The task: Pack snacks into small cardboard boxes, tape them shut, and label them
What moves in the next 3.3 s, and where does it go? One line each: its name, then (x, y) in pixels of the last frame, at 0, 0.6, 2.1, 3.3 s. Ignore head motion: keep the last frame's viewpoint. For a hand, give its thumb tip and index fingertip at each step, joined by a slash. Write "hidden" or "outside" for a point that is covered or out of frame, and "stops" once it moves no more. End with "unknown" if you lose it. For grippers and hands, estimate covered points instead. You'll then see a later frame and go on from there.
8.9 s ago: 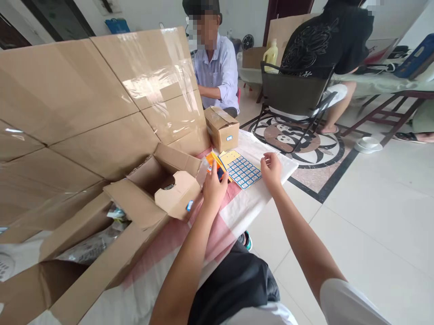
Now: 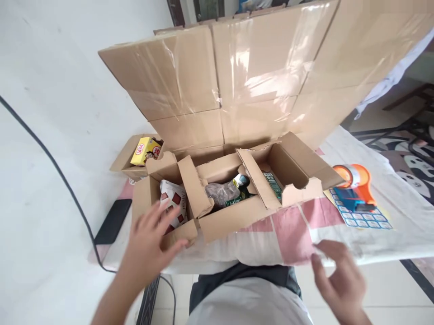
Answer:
cardboard box with green snack pack: (285, 176) (296, 184) (290, 241) (291, 227)
cardboard box with white and red snack pack: (166, 203) (162, 222) stops
left hand: (178, 230)/(175, 206) (218, 247)/(221, 222) (239, 250)/(236, 250) (282, 254)/(286, 238)
right hand: (312, 252)/(311, 246) (309, 213)/(308, 204) (320, 225)/(311, 182) (390, 195)/(382, 187)

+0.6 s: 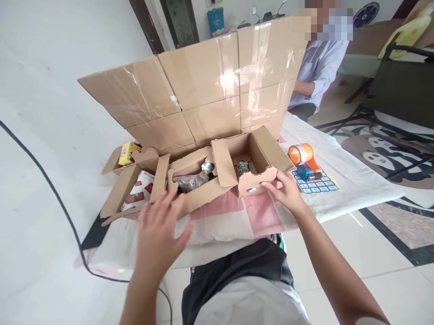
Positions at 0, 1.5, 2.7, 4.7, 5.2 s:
orange and blue tape dispenser: (304, 162) (304, 162) (304, 162) hidden (287, 157)
cardboard box with green snack pack: (252, 162) (243, 204) (245, 193) (248, 176) (248, 176)
left hand: (185, 217)/(182, 192) (197, 211)/(200, 218) (239, 216)/(239, 201) (271, 173)/(256, 177) (252, 186)/(238, 183)
right hand: (262, 183)/(263, 177) (266, 188)/(261, 158) (318, 158)/(315, 154) unknown

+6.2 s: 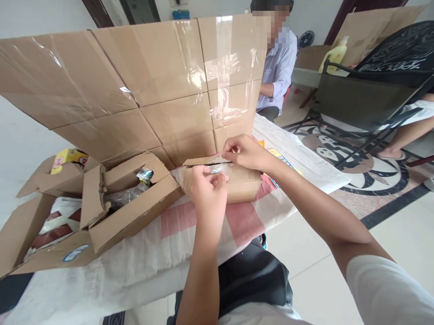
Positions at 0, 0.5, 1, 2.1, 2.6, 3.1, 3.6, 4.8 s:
orange and blue tape dispenser: (262, 147) (262, 147) (275, 147) (175, 206) (175, 206) (175, 206) (210, 196) (255, 174)
cardboard box with green snack pack: (222, 179) (223, 176) (231, 161) (227, 148) stops
cardboard box with gray snack bag: (132, 199) (132, 199) (132, 199) (141, 217) (140, 218) (155, 205) (158, 204) (159, 215)
left hand: (223, 174)/(213, 172) (228, 190)/(226, 181) (239, 176)/(236, 159) (117, 260)/(130, 247) (114, 256)/(79, 239) (130, 235)/(97, 222) (162, 223)/(148, 205) (220, 221)/(222, 229)
right hand: (226, 155)/(229, 159) (246, 139)/(252, 129) (276, 139)/(282, 143) (177, 192)/(169, 189) (179, 193)/(173, 189) (176, 171)/(174, 156) (210, 180)/(217, 186) (269, 151)/(259, 159)

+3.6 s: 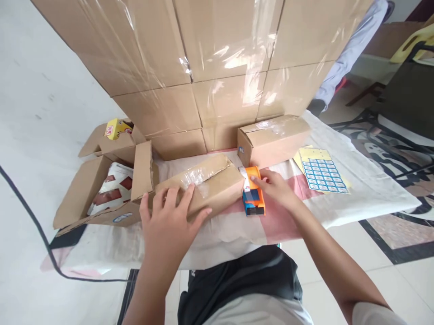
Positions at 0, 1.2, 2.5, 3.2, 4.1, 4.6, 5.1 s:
orange and blue tape dispenser: (253, 190) (318, 178) (264, 202) (285, 190) (294, 192) (270, 186) (270, 186)
cardboard box with gray snack bag: (200, 188) (200, 199) (201, 194) stops
left hand: (203, 208)/(191, 188) (259, 218)/(260, 227) (226, 214)/(222, 193) (272, 200)/(271, 197) (270, 217)/(272, 226) (137, 260)/(144, 257) (119, 221)/(123, 219)
right hand: (252, 174)/(255, 181) (342, 154)/(321, 161) (190, 165)/(200, 155) (279, 188)/(277, 191) (314, 172)/(304, 185) (288, 171)/(294, 170) unknown

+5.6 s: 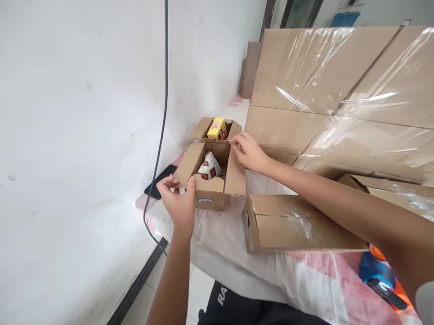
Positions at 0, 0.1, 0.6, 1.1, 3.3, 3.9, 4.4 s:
orange and blue tape dispenser: (383, 275) (383, 275) (383, 275) (383, 275) (383, 275) (383, 275) (430, 285)
cardboard box with gray snack bag: (302, 224) (302, 224) (302, 224) (302, 224) (302, 224) (301, 229) (310, 219)
cardboard box with white and red snack pack: (210, 176) (210, 175) (214, 175) (219, 176) (217, 175) (225, 178) (225, 178)
left hand: (191, 179)/(175, 180) (192, 178)/(174, 179) (206, 187)/(204, 181) (210, 185)/(210, 181) unknown
right hand: (233, 149)/(227, 144) (231, 147)/(227, 136) (233, 148)/(223, 140) (210, 152)/(209, 150) (239, 165)/(237, 150) outside (404, 270)/(395, 275)

